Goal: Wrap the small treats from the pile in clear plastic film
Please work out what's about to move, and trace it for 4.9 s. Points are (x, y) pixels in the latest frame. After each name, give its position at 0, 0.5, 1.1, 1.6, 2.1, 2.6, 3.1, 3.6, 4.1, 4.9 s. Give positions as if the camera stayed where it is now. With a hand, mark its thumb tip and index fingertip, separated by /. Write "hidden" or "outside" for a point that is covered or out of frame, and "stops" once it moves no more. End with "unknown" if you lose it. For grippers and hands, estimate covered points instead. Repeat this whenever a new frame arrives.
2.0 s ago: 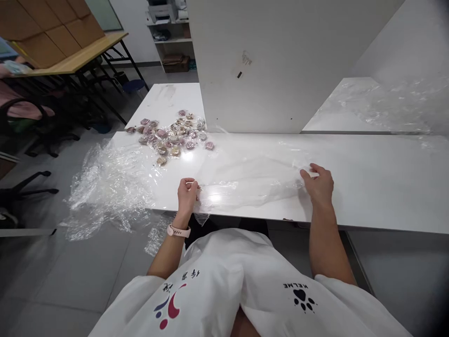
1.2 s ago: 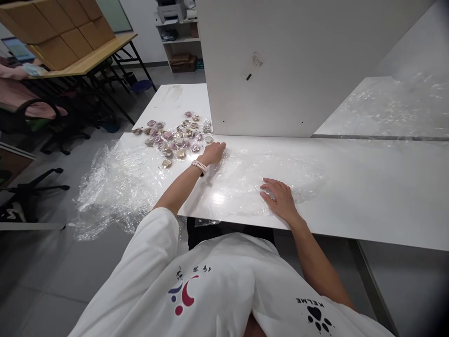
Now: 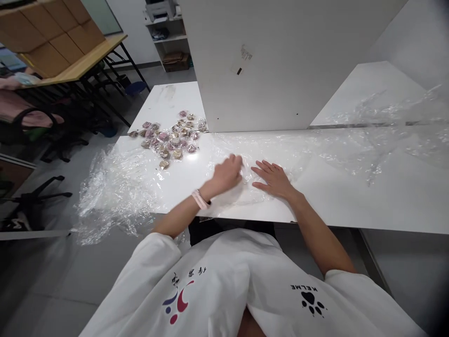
clear plastic film sheet: (256, 173) (253, 174) (255, 180) (250, 179) (248, 182) (249, 174) (248, 171) (250, 169) (259, 173) (272, 209)
purple wrapped treat: (239, 169) (237, 181) (247, 188) (243, 190) (249, 192) (250, 178) (249, 173) (253, 171) (259, 170) (274, 203)
left hand: (234, 168)/(238, 161) (209, 199)/(203, 185) (253, 178)/(254, 180) (235, 196)/(242, 177) (237, 195)/(236, 187) (238, 172)/(233, 177) (231, 171)/(233, 171) (236, 174)/(240, 163) (262, 171)/(260, 169) (273, 208)/(265, 203)
right hand: (253, 183)/(250, 169) (242, 193)/(235, 185) (258, 188)/(252, 181) (253, 190)/(248, 186) (256, 199)/(253, 188) (263, 173)/(264, 180) (264, 176)/(260, 176) (259, 179)/(260, 172) (257, 181)/(259, 178) (285, 198)/(267, 191)

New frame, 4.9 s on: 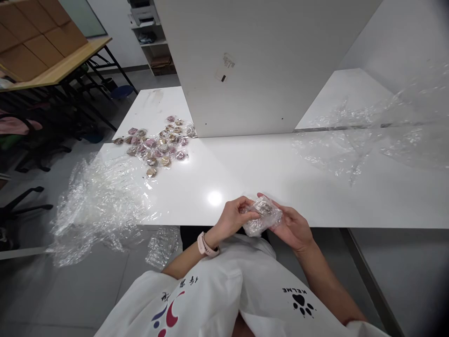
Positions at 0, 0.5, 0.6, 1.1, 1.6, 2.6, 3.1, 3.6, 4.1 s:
clear plastic film sheet: (262, 215) (331, 119) (330, 113) hidden hidden hidden hidden hidden hidden
clear plastic film sheet: (333, 154) (333, 154) (333, 154) (328, 154) (312, 176) (240, 191) stops
purple wrapped treat: (263, 210) (331, 119) (327, 111) hidden hidden hidden hidden hidden hidden
gold wrapped treat: (165, 161) (165, 161) (165, 161) (165, 161) (165, 161) (168, 163) (197, 157) hidden hidden
purple wrapped treat: (181, 154) (181, 154) (181, 154) (181, 154) (181, 154) (181, 154) (200, 155) (200, 152) (248, 195)
left hand: (262, 215)/(255, 210) (229, 204)/(229, 195) (230, 205)/(230, 195) (229, 204)/(230, 195) (228, 205)/(229, 196) (181, 166)/(174, 158) (197, 162)/(203, 151) (202, 155)/(202, 150) (248, 201)/(250, 193)
right hand: (273, 205)/(256, 198) (335, 120)/(329, 118) (326, 108)/(317, 110) (302, 152)/(309, 145) (277, 185)/(275, 184) (261, 202)/(260, 189) (255, 202)/(252, 188) (248, 196)/(248, 182) (260, 183)/(254, 174)

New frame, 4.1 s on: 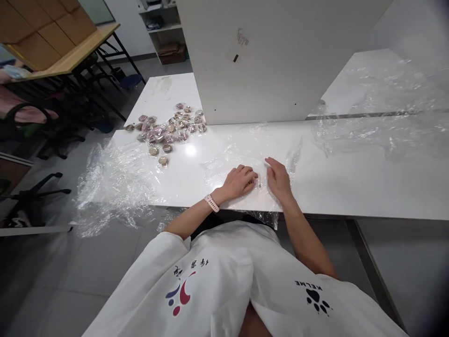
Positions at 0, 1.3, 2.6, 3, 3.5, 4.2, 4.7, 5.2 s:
clear plastic film sheet: (253, 171) (253, 164) (253, 165) (251, 171) (253, 168) (257, 165) (251, 157) (261, 188)
gold wrapped treat: hidden (239, 182) (241, 169) (239, 177) (240, 168) (250, 155) (245, 145) (259, 187)
purple wrapped treat: (255, 179) (253, 178) (254, 172) (254, 178) (255, 169) (257, 163) (253, 154) (265, 190)
left hand: (255, 186)/(258, 178) (235, 174)/(235, 171) (232, 171)/(234, 171) (232, 170)/(234, 168) (237, 162)/(233, 162) (244, 155)/(249, 154) (247, 154)/(247, 153) (261, 189)/(256, 187)
right hand: (268, 169)/(262, 161) (266, 163)/(262, 157) (265, 173)/(261, 175) (265, 172)/(266, 171) (263, 166)/(264, 167) (258, 172)/(259, 172) (261, 177)/(252, 173) (261, 192)/(259, 179)

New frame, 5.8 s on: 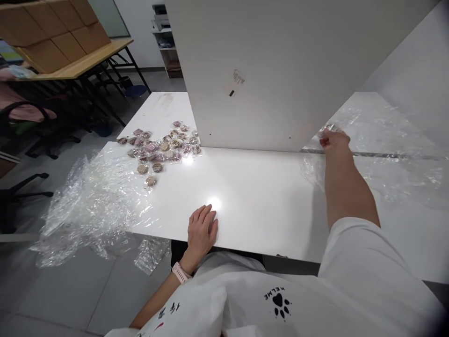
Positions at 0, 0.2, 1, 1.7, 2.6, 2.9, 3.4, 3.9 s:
clear plastic film sheet: (323, 171) (323, 171) (257, 208) (250, 207) (250, 207) (250, 207) (253, 212) (263, 210)
gold wrapped treat: (151, 181) (151, 181) (151, 181) (147, 179) (209, 193) (238, 217) (229, 221) hidden
left hand: (214, 221)/(217, 213) (213, 221)/(217, 213) (215, 220)/(217, 207) (154, 181)/(153, 171) (204, 195)/(213, 190) (248, 238)/(252, 216) (199, 218)/(196, 199) (260, 219)/(259, 216)
right hand: (323, 125)/(326, 126) (306, 133)/(315, 133) (241, 233)/(235, 215) (264, 225)/(266, 209) (257, 220)/(265, 203) (261, 221)/(265, 205) (239, 230)/(233, 218) (251, 237)/(246, 228)

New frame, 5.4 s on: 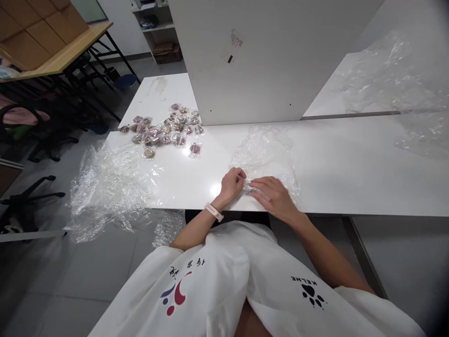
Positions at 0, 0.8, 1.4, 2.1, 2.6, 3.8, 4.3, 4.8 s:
clear plastic film sheet: (264, 168) (264, 167) (259, 176) (262, 179) (260, 177) (395, 108) hidden hidden
clear plastic film sheet: hidden hidden hidden hidden hidden (429, 124) (429, 124) (438, 130)
gold wrapped treat: (248, 188) (245, 179) (253, 188) (250, 186) (255, 186) hidden hidden hidden
left hand: (239, 181)/(244, 180) (238, 173)/(234, 172) (242, 182)/(230, 188) (243, 187)/(244, 180) (250, 190)/(253, 177) (217, 187)/(217, 181) stops
right hand: (256, 188)/(251, 183) (246, 188)/(244, 177) (274, 192)/(267, 186) (254, 190)/(251, 185) (265, 180)/(264, 177) (377, 111)/(373, 99) (328, 111)/(343, 106) (367, 151)/(365, 151)

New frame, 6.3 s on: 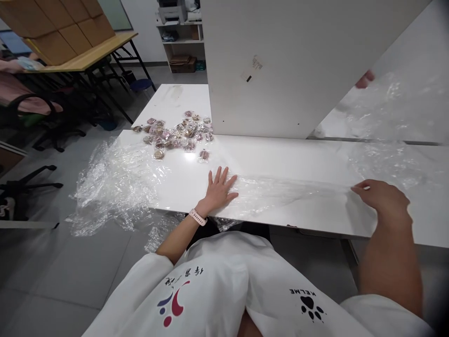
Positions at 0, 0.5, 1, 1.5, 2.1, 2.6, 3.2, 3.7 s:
clear plastic film sheet: (281, 195) (255, 193) (276, 176) (262, 188) (265, 183) stops
purple wrapped treat: (204, 154) (204, 154) (204, 154) (204, 154) (187, 137) (178, 136) (238, 190) (236, 192)
silvery wrapped treat: hidden hidden hidden hidden hidden (177, 132) (251, 194) (254, 194)
left hand: (237, 193)/(236, 176) (223, 196)/(222, 185) (221, 166)/(223, 154) (215, 169)/(218, 168) (195, 143)/(196, 136) (190, 136)/(185, 134) (256, 212)/(253, 187) (212, 226)/(223, 203)

